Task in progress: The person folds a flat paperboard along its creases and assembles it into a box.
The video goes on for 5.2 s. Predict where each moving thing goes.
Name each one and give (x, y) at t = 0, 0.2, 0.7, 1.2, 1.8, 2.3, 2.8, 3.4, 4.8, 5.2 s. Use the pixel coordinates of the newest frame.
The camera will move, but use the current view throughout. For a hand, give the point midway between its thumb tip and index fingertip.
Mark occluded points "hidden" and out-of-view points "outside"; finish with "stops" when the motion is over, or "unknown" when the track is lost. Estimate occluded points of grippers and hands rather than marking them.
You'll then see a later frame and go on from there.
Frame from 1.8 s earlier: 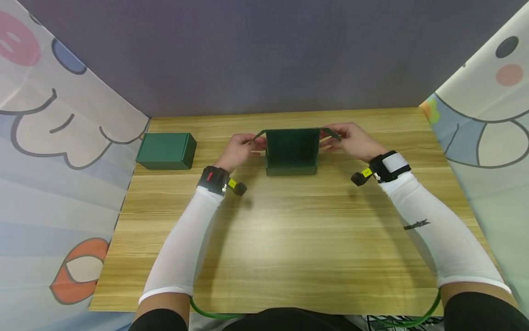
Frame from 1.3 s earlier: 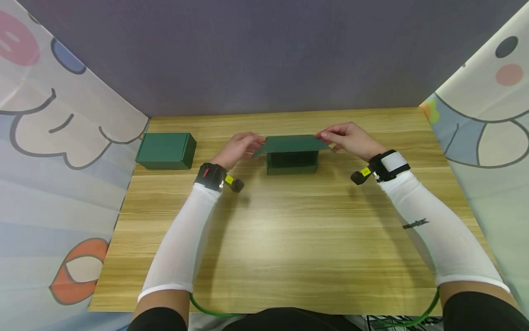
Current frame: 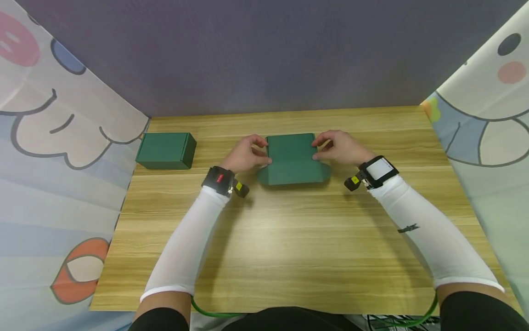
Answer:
left hand: (268, 153) (269, 153) (267, 153) (272, 153) (262, 141) (261, 139) (259, 129) (268, 140) (259, 134) (260, 132)
right hand: (314, 151) (315, 151) (316, 150) (317, 150) (317, 150) (313, 154) (315, 158) (319, 157) (320, 128) (318, 128)

